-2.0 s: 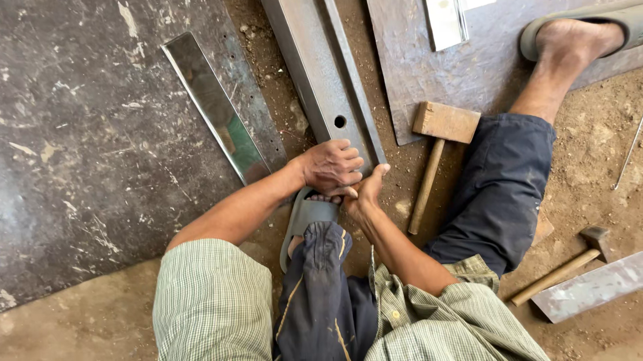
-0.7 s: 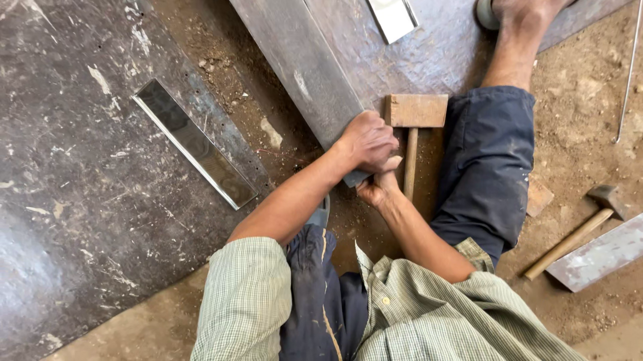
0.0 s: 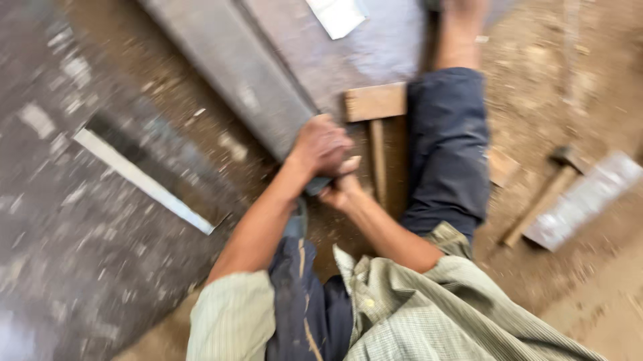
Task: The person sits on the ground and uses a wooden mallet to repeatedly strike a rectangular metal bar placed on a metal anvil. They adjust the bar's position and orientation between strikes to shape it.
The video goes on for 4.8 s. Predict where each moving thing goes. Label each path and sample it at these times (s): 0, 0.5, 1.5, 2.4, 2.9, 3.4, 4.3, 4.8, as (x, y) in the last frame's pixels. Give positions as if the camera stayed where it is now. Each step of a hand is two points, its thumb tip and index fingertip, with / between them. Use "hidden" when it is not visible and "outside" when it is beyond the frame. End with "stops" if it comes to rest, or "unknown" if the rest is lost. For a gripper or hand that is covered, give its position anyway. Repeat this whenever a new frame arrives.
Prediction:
long steel rail anvil: (237, 78) (257, 82) outside (185, 120) stops
thin metal rod: (571, 50) (571, 50) (586, 9) (410, 66) (277, 110) (276, 90) (279, 95) (261, 99)
shiny metal strip with folded edges: (151, 175) (151, 175) (151, 175) (151, 175) (151, 175) (147, 169) (226, 130) (238, 97)
left hand: (348, 154)/(337, 154) (359, 140)/(341, 140) (349, 127)/(334, 129) (158, 77)/(195, 117) (227, 79)/(226, 54) (184, 169)/(124, 176) (223, 146)/(208, 141) (239, 96)/(219, 92)
right hand: (336, 138)/(308, 148) (465, 150)/(448, 158) (567, 93)/(559, 113) (533, 188)/(547, 156) (362, 202)/(367, 219) (354, 186)/(355, 199) (355, 180)/(360, 196) (344, 196)/(354, 213)

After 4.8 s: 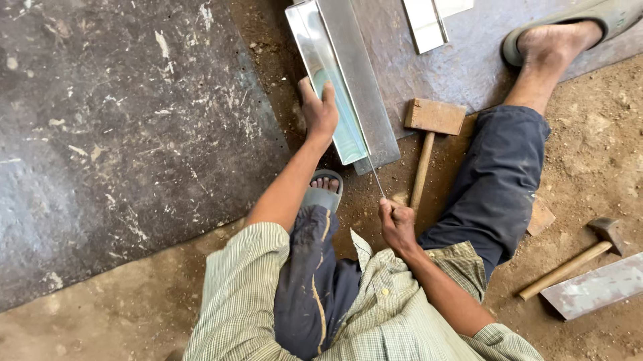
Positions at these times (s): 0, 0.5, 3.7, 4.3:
thin metal rod: (346, 88) (345, 95) (354, 104) (354, 104)
shiny metal strip with folded edges: (327, 82) (330, 91) (352, 115) (353, 117)
wooden mallet: (430, 135) (430, 135) (396, 141) (392, 159)
left hand: (326, 82)/(309, 75) (356, 80)/(338, 61) (355, 71)/(331, 67) (349, 72)/(331, 75)
right hand: (384, 198)/(387, 217) (381, 193)/(380, 204) (404, 195)/(396, 199) (405, 212)/(400, 207)

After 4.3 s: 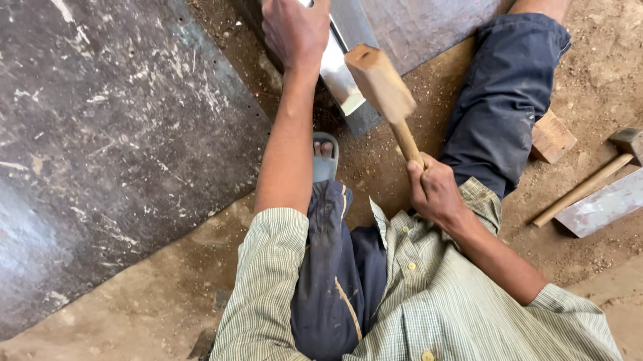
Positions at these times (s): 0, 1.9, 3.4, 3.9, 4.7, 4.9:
shiny metal strip with folded edges: (333, 55) (329, 42) (329, 49) stops
wooden mallet: (390, 103) (395, 87) outside outside outside outside
left hand: outside outside (359, 37)/(336, 23) (360, 40)/(340, 27) stops
right hand: (412, 163)/(404, 157) (421, 149)/(426, 167) (394, 75)/(404, 101) (383, 56)/(394, 78) (379, 49)/(392, 70) (378, 43)/(385, 68)

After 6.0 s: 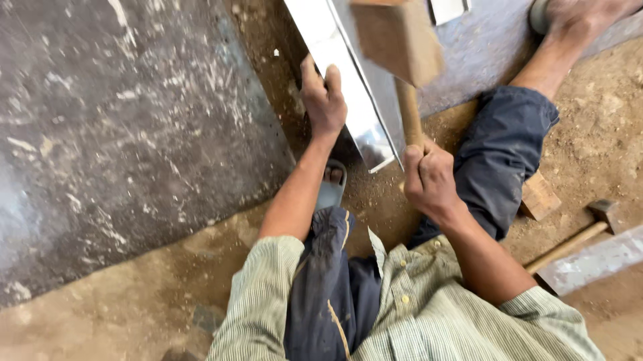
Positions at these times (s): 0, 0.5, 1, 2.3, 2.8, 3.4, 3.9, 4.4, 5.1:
shiny metal strip with folded edges: (346, 80) (352, 90) (354, 97) (344, 75) (346, 72) (349, 72) (355, 81) stops
wooden mallet: (402, 65) (419, 107) (421, 140) (385, 52) (419, 29) (400, 32) (429, 90) (422, 133) (419, 142)
left hand: (331, 65)/(314, 53) (330, 67)/(308, 47) (329, 69)/(314, 49) (332, 62)/(309, 46) (332, 58)/(310, 40) (331, 45)/(312, 26) (329, 48)/(314, 29) (330, 49)/(321, 36) (332, 48)/(321, 37)
right hand: (408, 136)/(410, 157) (415, 171)/(412, 184) (425, 194)/(421, 200) (400, 125)/(408, 148) (424, 117)/(410, 146) (413, 118)/(409, 146) (424, 163)/(421, 183) (430, 195)/(428, 205) (433, 201)/(435, 211)

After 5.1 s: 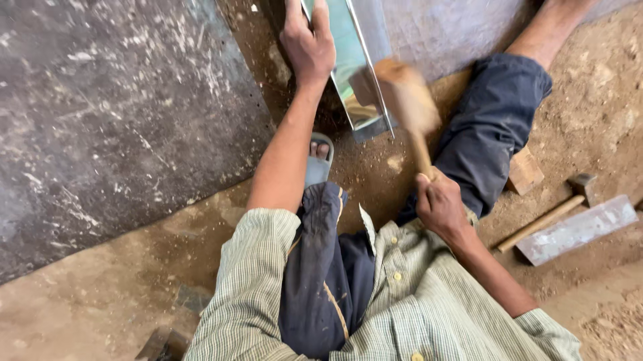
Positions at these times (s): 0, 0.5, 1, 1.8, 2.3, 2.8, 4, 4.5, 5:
shiny metal strip with folded edges: (347, 48) (343, 42) (340, 29) (331, 12) (329, 13) (319, 24) (347, 45) (340, 43) (342, 52)
wooden mallet: (412, 112) (455, 77) (477, 28) outside outside (471, 5) (436, 56) stops
left hand: (319, 2)/outside outside outside outside outside (304, 4)/(306, 8) (336, 44)/(293, 17) (335, 41)/(292, 10) (336, 17)/outside
right hand: (424, 175)/(425, 185) (422, 142)/(422, 165) (422, 109)/(418, 129) (411, 39)/(407, 77) (386, 16)/(395, 58) (454, 75)/(445, 102) unknown

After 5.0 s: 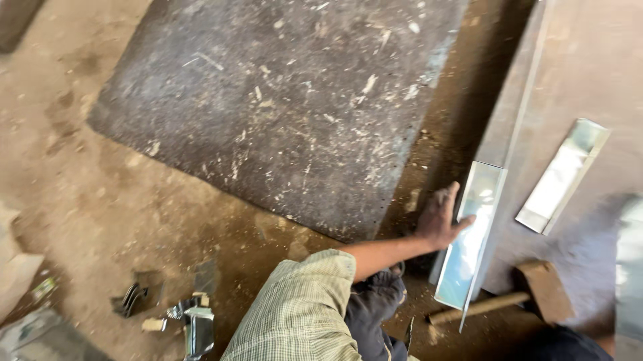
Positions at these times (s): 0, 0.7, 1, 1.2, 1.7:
shiny metal strip with folded edges: (471, 235) (491, 330) stops
large mirror-like metal sheet: (631, 276) (531, 260) (482, 196) (545, 162) (631, 156)
left hand: (477, 218)/(455, 179) (391, 156)/(437, 152) (358, 155)/(385, 140) (389, 173)/(409, 164) (409, 173)/(429, 168)
right hand: (613, 293)/(621, 295) (594, 337)/(603, 334) outside outside outside

